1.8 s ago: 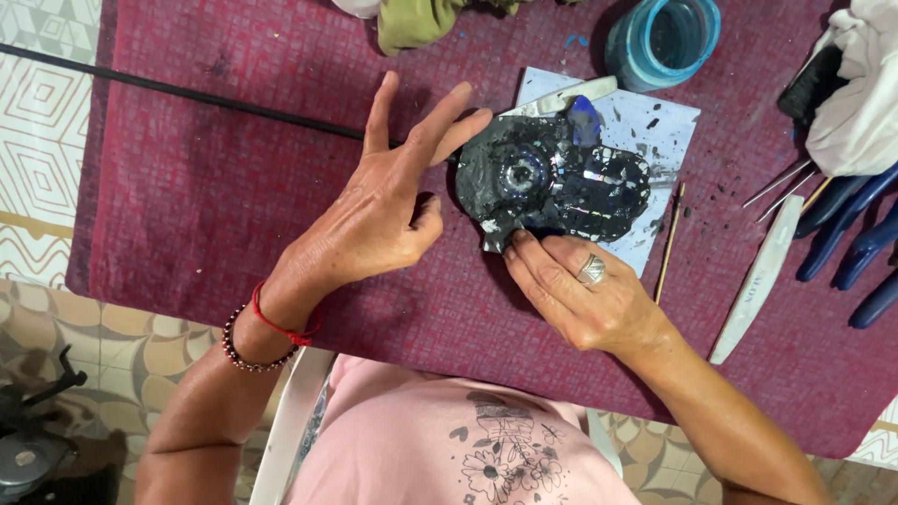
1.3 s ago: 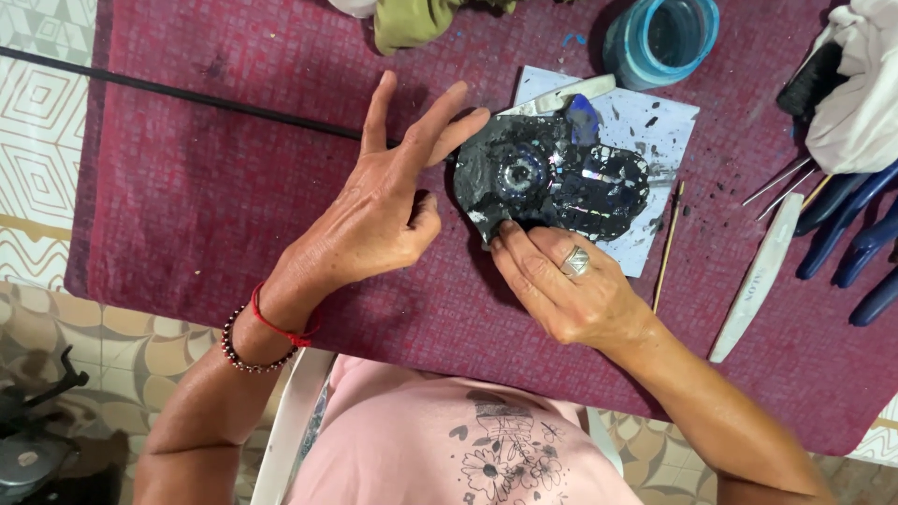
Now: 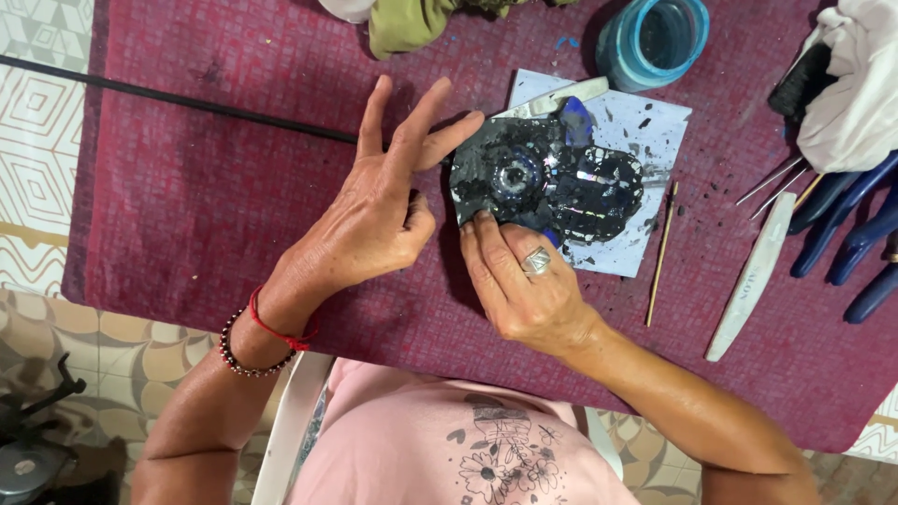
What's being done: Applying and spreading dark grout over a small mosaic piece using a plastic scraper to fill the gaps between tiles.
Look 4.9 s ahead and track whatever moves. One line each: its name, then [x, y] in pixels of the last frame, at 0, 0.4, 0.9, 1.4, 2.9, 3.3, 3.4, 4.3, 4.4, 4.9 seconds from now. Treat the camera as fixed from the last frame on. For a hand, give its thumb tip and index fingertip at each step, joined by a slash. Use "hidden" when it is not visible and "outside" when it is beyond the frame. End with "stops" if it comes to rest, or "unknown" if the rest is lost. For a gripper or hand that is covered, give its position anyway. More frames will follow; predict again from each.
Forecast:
blue plastic scraper card: [474, 210] [480, 207] [649, 89] hidden [467, 193] [525, 165] [555, 116] [516, 89] [510, 92] [498, 105]
left hand: [413, 203]/[448, 101] [404, 200]/[449, 101] [406, 210]/[455, 93] [409, 212]/[453, 94] [421, 189]/[437, 100] [428, 173]/[443, 90] [437, 170]/[438, 86] [484, 185]/[406, 60] stops
right hand: [483, 223]/[468, 222] [484, 229]/[476, 227] [644, 130]/[649, 113] [665, 118]/[666, 107] [457, 217]/[458, 205] [528, 170]/[542, 133] [574, 102]/[583, 66] [500, 78]/[523, 72] [496, 81]/[520, 75] [487, 94]/[506, 84]

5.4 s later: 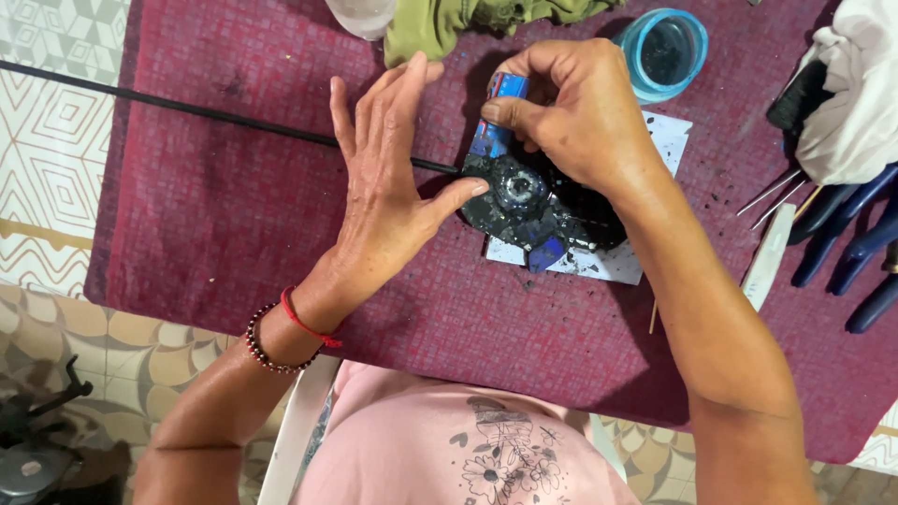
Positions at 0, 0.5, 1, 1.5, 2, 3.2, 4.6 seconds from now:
blue plastic scraper card: [498, 116] [493, 126] [498, 133] [527, 142] [768, 46] [538, 89] [596, 137]
blue jar of dark grout: [659, 55] [659, 55] [659, 55] [659, 55] [683, 63] [462, 97] [459, 102]
left hand: [491, 183]/[420, 63] [496, 180]/[412, 58] [495, 178]/[413, 61] [519, 178]/[449, 53] [690, 89]/outside [477, 148]/outside [510, 231]/[473, 185]
right hand: [479, 108]/[500, 102] [477, 123]/[496, 115] [485, 126]/[503, 123] [515, 136]/[534, 128] [764, 23]/[789, 17] [544, 71]/[556, 62] [597, 126]/[625, 111]

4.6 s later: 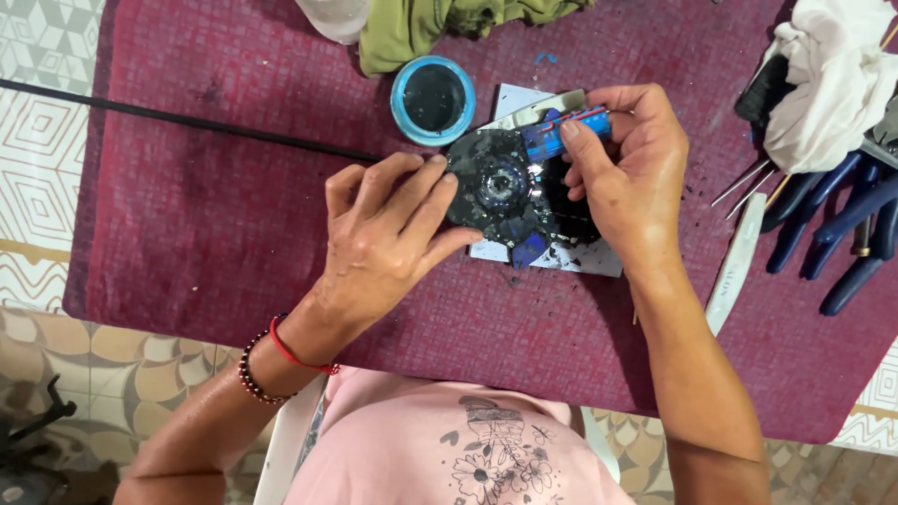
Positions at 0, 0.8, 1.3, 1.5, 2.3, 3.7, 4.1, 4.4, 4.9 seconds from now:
blue plastic scraper card: [567, 132] [543, 125] [527, 126] [528, 128] [486, 73] [534, 122] [533, 119] [511, 129] [521, 125]
left hand: [488, 227]/[448, 183] [483, 228]/[450, 186] [495, 240]/[465, 193] [515, 251]/[474, 196] [478, 245]/[417, 184] [468, 222]/[454, 215] stops
right hand: [567, 121]/[594, 105] [543, 115]/[567, 100] [526, 116]/[546, 98] [525, 117]/[552, 106] [494, 66]/[523, 47] [548, 105]/[565, 91] [547, 101]/[566, 86] [525, 110]/[541, 95] [534, 105]/[551, 93]

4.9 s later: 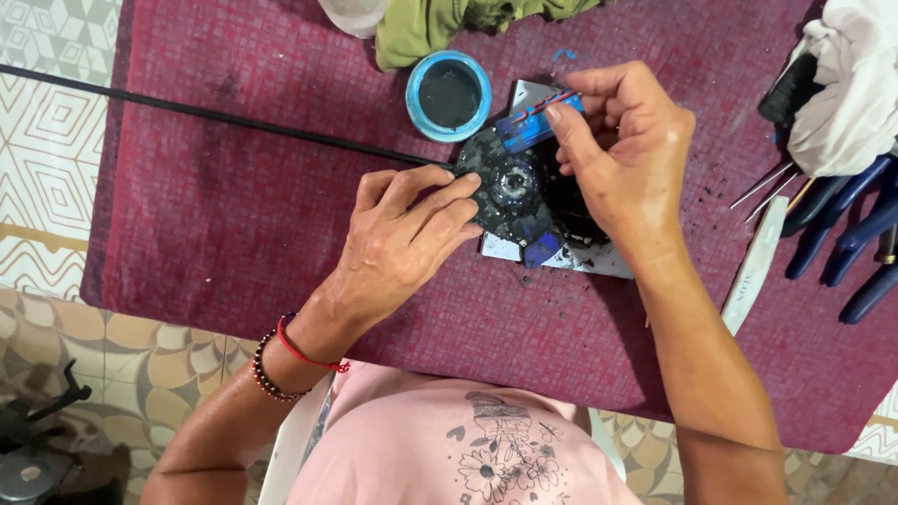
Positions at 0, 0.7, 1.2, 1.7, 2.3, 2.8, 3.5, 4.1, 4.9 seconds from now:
blue plastic scraper card: [539, 122] [506, 142] [506, 141] [524, 132] [519, 122] [527, 121] [514, 130] [526, 125] [516, 133]
left hand: [483, 220]/[470, 205] [482, 219]/[468, 208] [484, 223]/[440, 211] stops
right hand: [553, 102]/[571, 90] [521, 127]/[534, 116] [522, 127]/[532, 113] [537, 113]/[551, 104] [533, 100]/[545, 88] [542, 102]/[556, 88] [527, 117]/[540, 101] [540, 106]/[556, 95] [529, 117]/[545, 102]

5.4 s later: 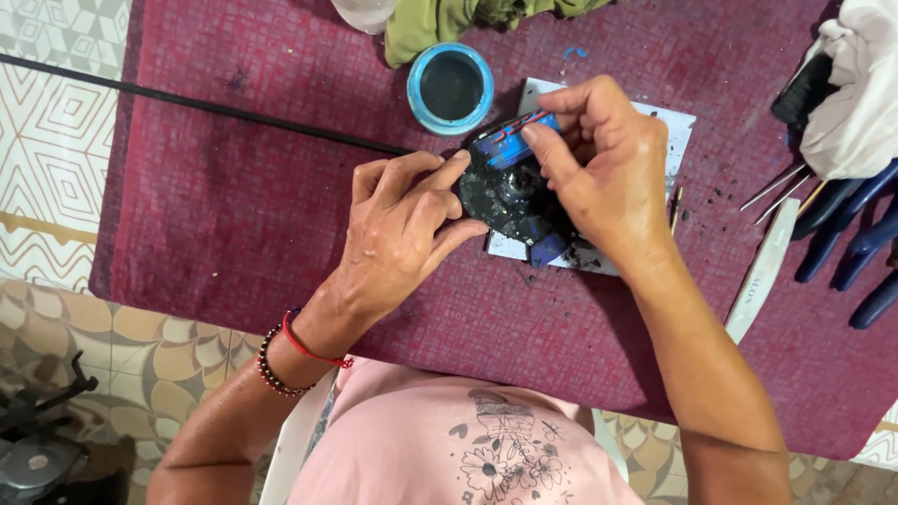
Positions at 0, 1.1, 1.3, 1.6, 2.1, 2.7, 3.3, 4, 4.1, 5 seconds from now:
blue plastic scraper card: [516, 140] [514, 143] [514, 144] [525, 143] [509, 64] [538, 136] [513, 142] [500, 133] [496, 132] [492, 141]
left hand: [491, 223]/[449, 212] [487, 216]/[454, 228] [487, 215]/[460, 227] [486, 213]/[458, 226] [481, 216]/[454, 223] [482, 216]/[464, 235] [481, 219]/[463, 235] [483, 218]/[462, 236] [483, 217]/[462, 234] [483, 217]/[456, 231]
right hand: [530, 124]/[543, 115] [525, 128]/[539, 116] [527, 131]/[544, 116] [535, 129]/[555, 112] [524, 61]/[553, 41] [552, 106]/[563, 88] [526, 119]/[530, 104] [507, 104]/[515, 91] [506, 103]/[514, 90] [500, 116]/[508, 102]

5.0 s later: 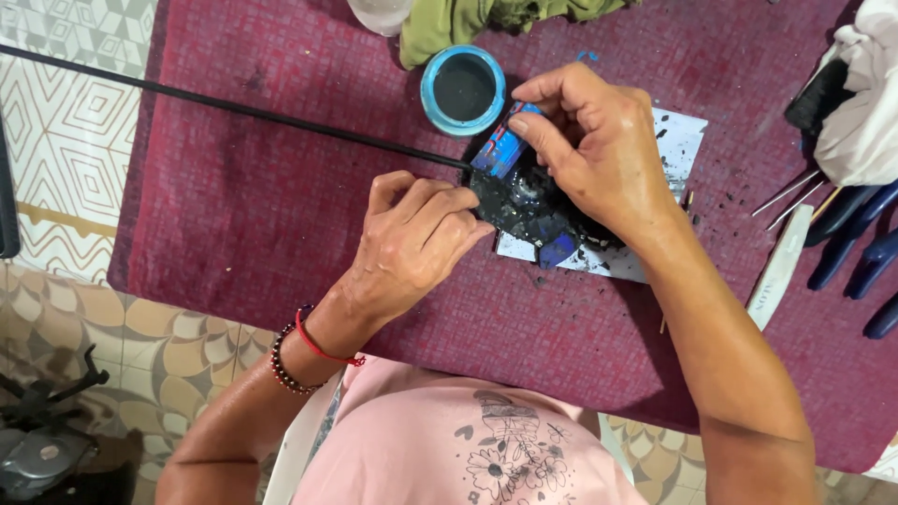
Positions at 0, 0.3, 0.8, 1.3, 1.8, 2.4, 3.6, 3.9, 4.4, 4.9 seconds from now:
blue plastic scraper card: [504, 142] [499, 153] [506, 138] [499, 149] [523, 130] [516, 123] [518, 137] [518, 131] [551, 118] [537, 153]
right hand: [512, 117]/[520, 104] [508, 132]/[514, 116] [516, 113]/[525, 99] [509, 130]/[518, 115] [536, 118]/[539, 79] [519, 108]/[524, 101] [516, 118]/[526, 109] [520, 110]/[528, 103] [552, 98]/[566, 93] [532, 135]/[544, 127]

